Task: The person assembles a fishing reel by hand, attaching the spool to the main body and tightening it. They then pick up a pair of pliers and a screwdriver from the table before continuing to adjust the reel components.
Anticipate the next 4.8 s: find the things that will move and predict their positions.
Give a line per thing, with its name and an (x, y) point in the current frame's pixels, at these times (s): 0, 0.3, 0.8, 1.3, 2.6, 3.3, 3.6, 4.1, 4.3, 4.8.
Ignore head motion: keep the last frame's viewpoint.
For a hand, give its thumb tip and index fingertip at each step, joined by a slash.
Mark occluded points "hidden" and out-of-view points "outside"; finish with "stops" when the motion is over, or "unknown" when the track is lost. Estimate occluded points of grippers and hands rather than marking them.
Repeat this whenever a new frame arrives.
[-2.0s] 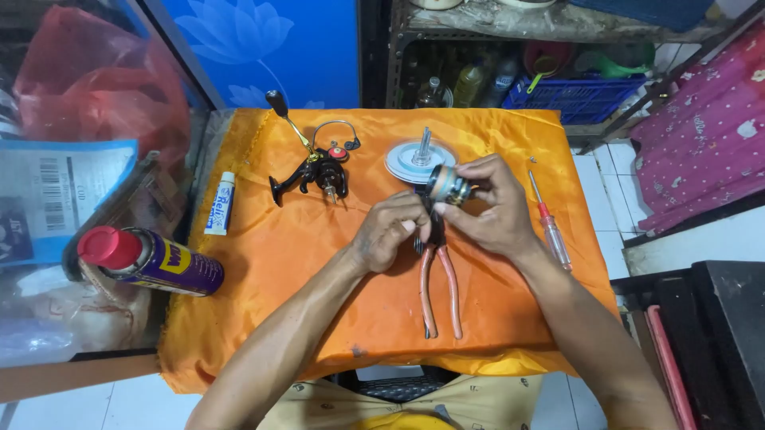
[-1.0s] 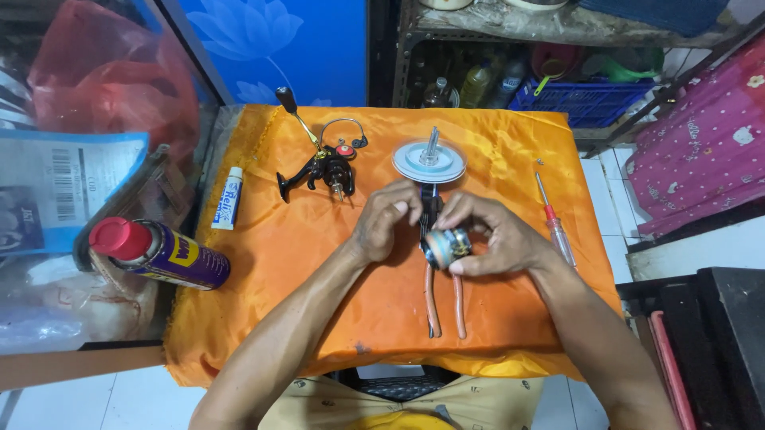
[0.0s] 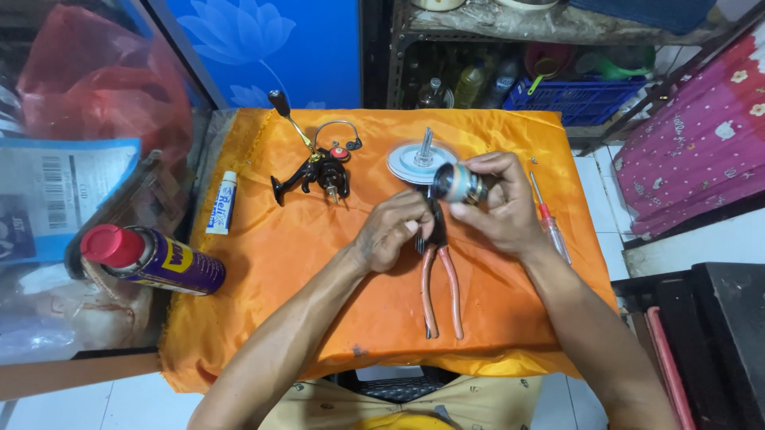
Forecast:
black reel spool with blue fishing line: (458, 184) (437, 248) (444, 188) (444, 223) (441, 197) (443, 202) (442, 201) (440, 197) (444, 196) (442, 206)
left hand: (415, 224)/(422, 240) (401, 207)/(408, 226) (421, 226)/(436, 233) (412, 208)/(415, 229) (437, 218)/(427, 231) (441, 223)/(428, 232) (441, 223)/(426, 232) (437, 218)/(421, 229) (435, 215)/(421, 223) (414, 212)/(418, 225)
right hand: (452, 209)/(476, 170) (444, 271)/(434, 230) (441, 211)/(460, 172) (451, 243)/(442, 200) (462, 208)/(451, 172) (457, 217)/(432, 172) (457, 213)/(431, 173) (449, 208)/(434, 172) (453, 204)/(438, 171) (427, 226)/(433, 191)

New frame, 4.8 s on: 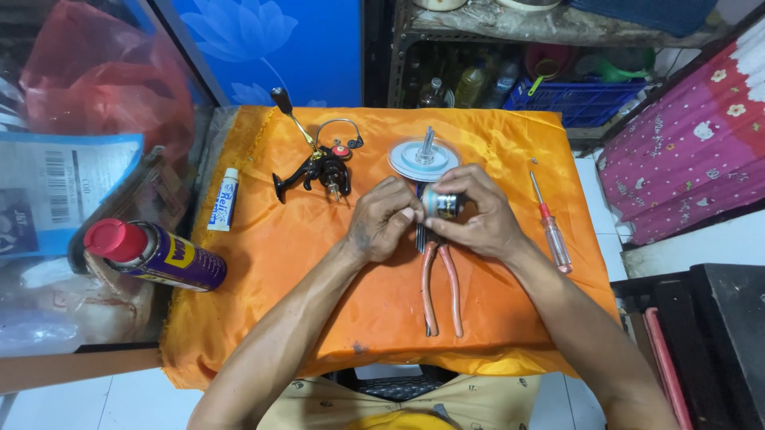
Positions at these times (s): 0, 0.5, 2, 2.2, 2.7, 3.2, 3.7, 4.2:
black reel spool with blue fishing line: (441, 203) (448, 208) (457, 182) (457, 197) (435, 225) (455, 189) (426, 241) (443, 192)
left hand: (413, 209)/(417, 222) (426, 215)/(418, 230) (434, 220)/(427, 237) (432, 217)/(424, 234) (413, 202)/(408, 221) (433, 216)/(437, 228) (410, 207)/(404, 222) (424, 213)/(427, 225)
right hand: (427, 224)/(433, 188) (442, 232)/(451, 185) (447, 201)/(470, 167) (455, 214)/(473, 177) (430, 248)/(434, 212) (447, 209)/(469, 175) (425, 265)/(426, 228) (439, 213)/(458, 182)

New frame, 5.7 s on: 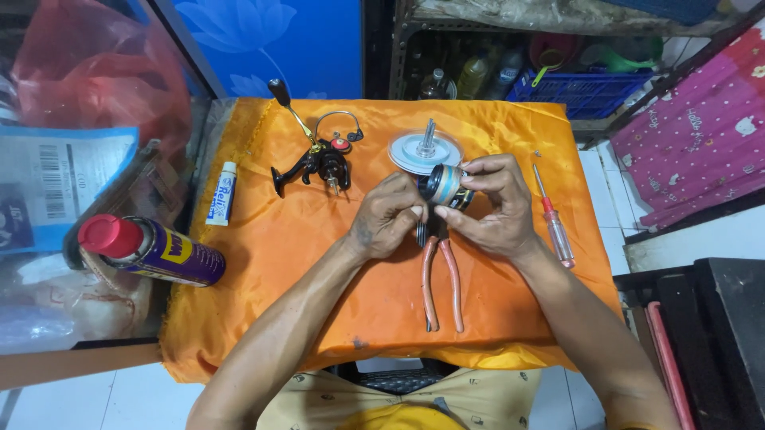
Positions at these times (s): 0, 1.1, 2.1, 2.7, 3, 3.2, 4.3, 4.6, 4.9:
black reel spool with blue fishing line: (447, 188) (446, 189) (442, 189) (426, 231) (438, 192) (446, 188) (447, 212) (423, 219) (446, 183)
left hand: (422, 207)/(424, 221) (425, 211)/(424, 227) (422, 209)/(421, 225) (405, 198)/(401, 215) (414, 202)/(421, 216) (422, 208)/(426, 223) (417, 206)/(412, 223) (403, 194)/(403, 213) (421, 208)/(417, 228)
right hand: (443, 208)/(467, 179) (443, 209)/(458, 184) (439, 211)/(455, 185) (430, 253)/(429, 224) (435, 214)/(446, 190) (445, 209)/(466, 179) (445, 239)/(465, 201) (421, 241)/(426, 211) (441, 203)/(463, 174)

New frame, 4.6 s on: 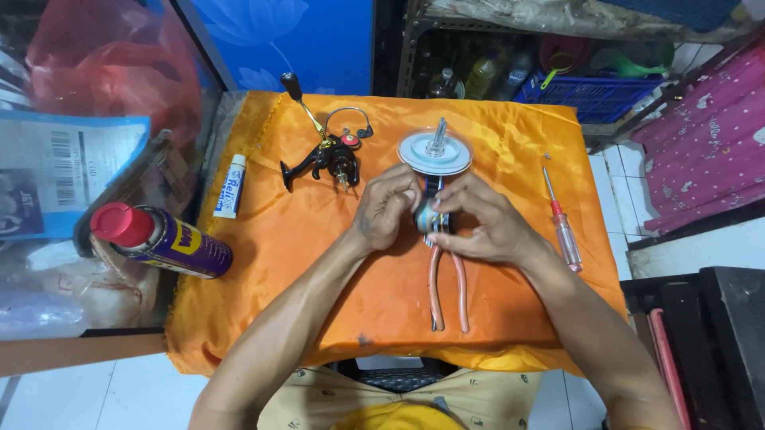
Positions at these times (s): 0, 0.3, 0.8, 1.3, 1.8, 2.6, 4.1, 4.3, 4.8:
black reel spool with blue fishing line: (433, 217) (457, 182) (434, 230) (457, 187) (437, 225) (447, 220) (436, 223) (448, 190) (436, 233)
left hand: (414, 192)/(412, 211) (431, 207)/(426, 226) (417, 193)/(415, 213) (432, 207)/(433, 224) (416, 195)/(415, 213) (424, 201)/(416, 220) (419, 200)/(413, 217) (428, 207)/(426, 223) (418, 199)/(413, 216)
right hand: (429, 239)/(435, 210) (451, 202)/(475, 174) (433, 251)/(436, 222) (452, 208)/(478, 180) (438, 249)/(441, 217) (450, 245)/(462, 206) (436, 245)/(443, 215) (441, 210)/(458, 185) (437, 256)/(440, 221)

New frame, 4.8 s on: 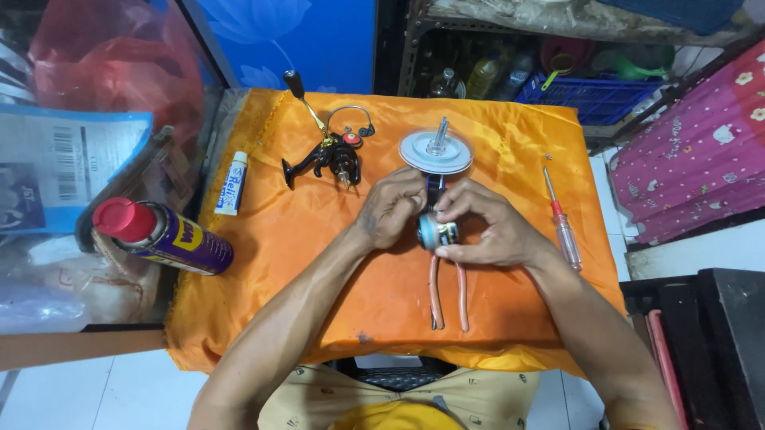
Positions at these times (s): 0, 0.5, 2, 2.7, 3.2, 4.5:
black reel spool with blue fishing line: (438, 232) (457, 189) (462, 192) (461, 188) (441, 206) (453, 182)
left hand: (420, 198)/(414, 214) (435, 207)/(432, 223) (437, 206)/(433, 229) (434, 209)/(433, 227) (417, 197)/(411, 214) (433, 205)/(436, 219)
right hand: (438, 254)/(441, 220) (456, 210)/(480, 180) (460, 213)/(487, 186) (456, 209)/(480, 181) (437, 228)/(448, 202) (448, 205)/(471, 170)

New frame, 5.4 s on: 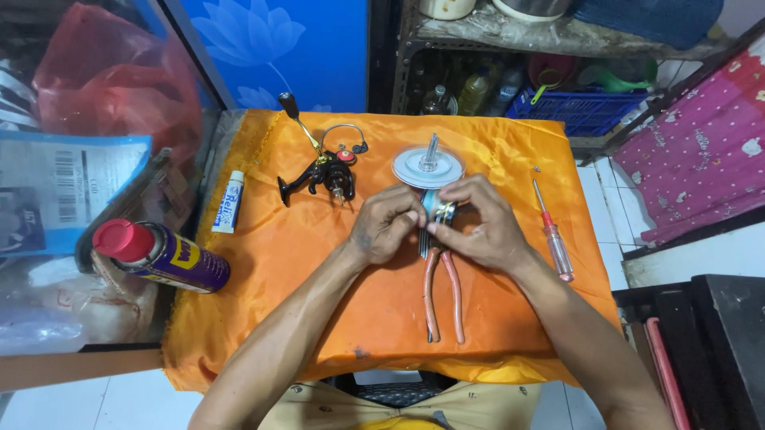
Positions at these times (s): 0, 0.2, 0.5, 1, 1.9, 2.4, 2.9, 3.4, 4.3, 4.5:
black reel spool with blue fishing line: (439, 207) (455, 194) (439, 246) (450, 212) (444, 224) (448, 195) (431, 244) (449, 195) (440, 201) (448, 192)
left hand: (416, 213)/(419, 228) (432, 223)/(433, 235) (412, 210)/(406, 226) (427, 225)/(419, 239) (416, 219)/(410, 236) (423, 222)/(418, 240) (412, 211)/(406, 228) (428, 226)/(428, 238) (417, 218)/(422, 229) (424, 223)/(430, 232)
right hand: (432, 227)/(444, 198) (449, 213)/(473, 183) (438, 267)/(436, 228) (452, 233)/(469, 194) (449, 246)/(460, 203) (445, 214)/(464, 185) (429, 267)/(431, 233) (449, 211)/(469, 183) (433, 222)/(448, 190) (451, 210)/(469, 181)

